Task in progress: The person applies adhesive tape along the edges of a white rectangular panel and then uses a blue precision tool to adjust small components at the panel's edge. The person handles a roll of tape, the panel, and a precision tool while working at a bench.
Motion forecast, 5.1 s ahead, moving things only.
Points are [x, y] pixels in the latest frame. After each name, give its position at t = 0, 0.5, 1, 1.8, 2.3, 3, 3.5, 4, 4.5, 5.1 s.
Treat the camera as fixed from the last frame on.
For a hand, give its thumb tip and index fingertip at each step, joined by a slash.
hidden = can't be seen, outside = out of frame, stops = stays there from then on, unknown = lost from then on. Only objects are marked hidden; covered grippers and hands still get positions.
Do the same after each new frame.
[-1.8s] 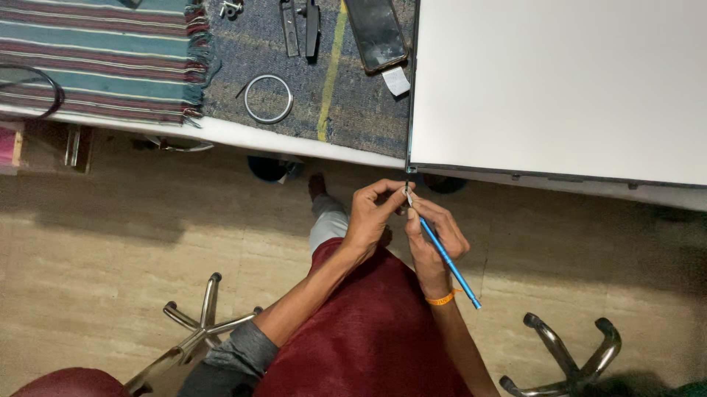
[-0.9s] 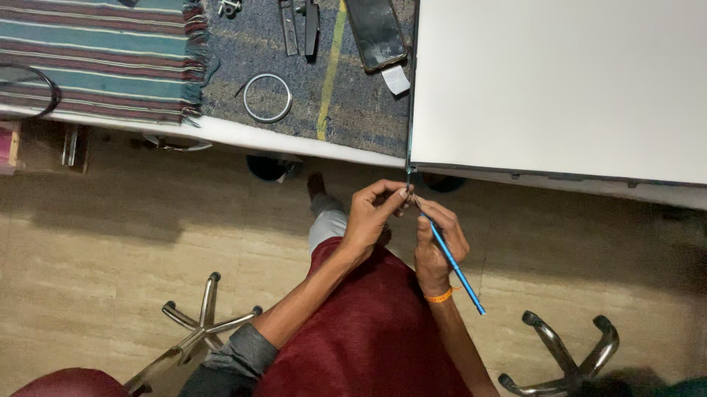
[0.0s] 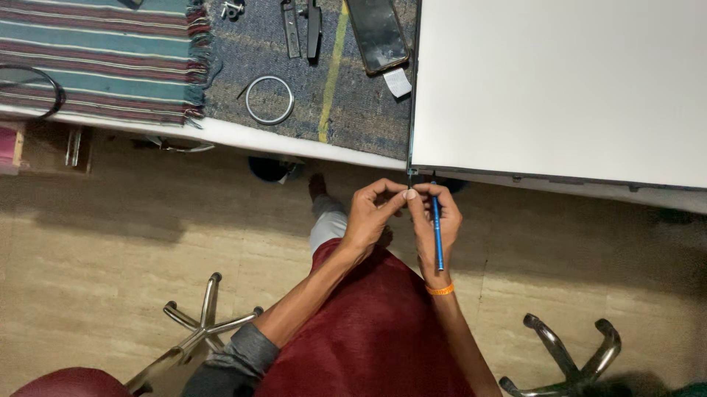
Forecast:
blue precision knife: [437, 224] [487, 250] [485, 227] [487, 224] [485, 217] [444, 246] [442, 224] [451, 236] [479, 239] [478, 238]
left hand: [408, 195]/[410, 194] [408, 195]/[415, 188] [410, 193]/[416, 190] [410, 193]/[415, 190] [410, 193]/[416, 190] [407, 195]/[406, 190] [405, 192]/[402, 178] [408, 195]/[410, 185] [409, 194]/[415, 188] [410, 194]/[416, 188]
right hand: [411, 192]/[414, 190] [457, 220]/[456, 205] [436, 205]/[440, 200] [438, 203]/[437, 199] [448, 204]/[445, 198] [436, 208]/[425, 200] [409, 192]/[404, 189] [438, 206]/[441, 191] [436, 212]/[439, 204] [430, 210]/[435, 204]

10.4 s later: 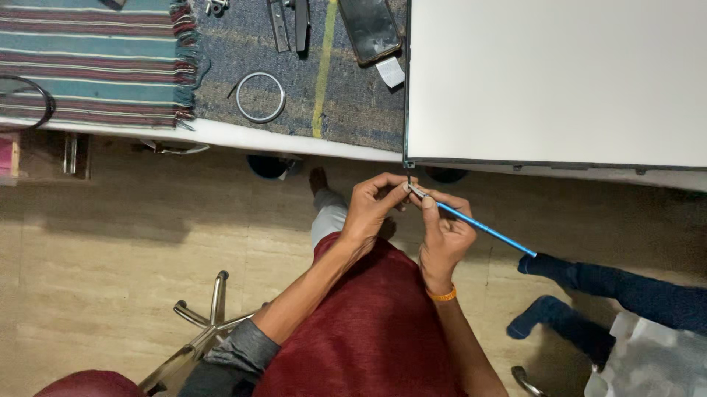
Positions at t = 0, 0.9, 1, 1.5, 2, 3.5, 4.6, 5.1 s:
blue precision knife: [475, 223] [431, 212] [431, 211] [438, 187] [440, 146] [481, 177] [480, 158] [474, 161]
thin black tape strip: [409, 180] [407, 182] [407, 184] [408, 178] [405, 166] [395, 151] [397, 144] [394, 155]
left hand: [408, 188]/[413, 182] [402, 184]/[405, 176] [401, 185]/[404, 179] [403, 189]/[405, 183] [386, 170]/[396, 163] [393, 149]/[394, 156] [397, 142]/[399, 148] [380, 153]/[388, 150]
right hand: [428, 201]/[432, 194] [402, 197]/[414, 187] [405, 197]/[413, 187] [423, 166]/[426, 161] [423, 127]/[424, 124] [439, 175]/[434, 163] [439, 163]/[433, 157] [435, 165]/[431, 159]

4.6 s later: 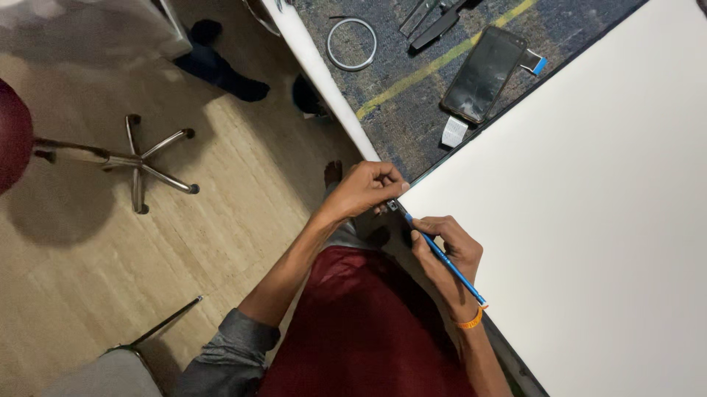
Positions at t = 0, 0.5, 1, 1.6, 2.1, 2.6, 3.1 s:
blue precision knife: [443, 257] [437, 255] [437, 254] [435, 252] [434, 255] [436, 254] [432, 236]
thin black tape strip: [404, 187] [394, 192] [385, 204] [387, 200] [388, 203] [385, 204] [389, 195]
left hand: [406, 186]/[403, 192] [387, 181]/[395, 185] [384, 214]/[382, 199] [384, 205]/[383, 197] [383, 205]/[384, 198] [378, 205]/[380, 200] [381, 195]/[381, 196]

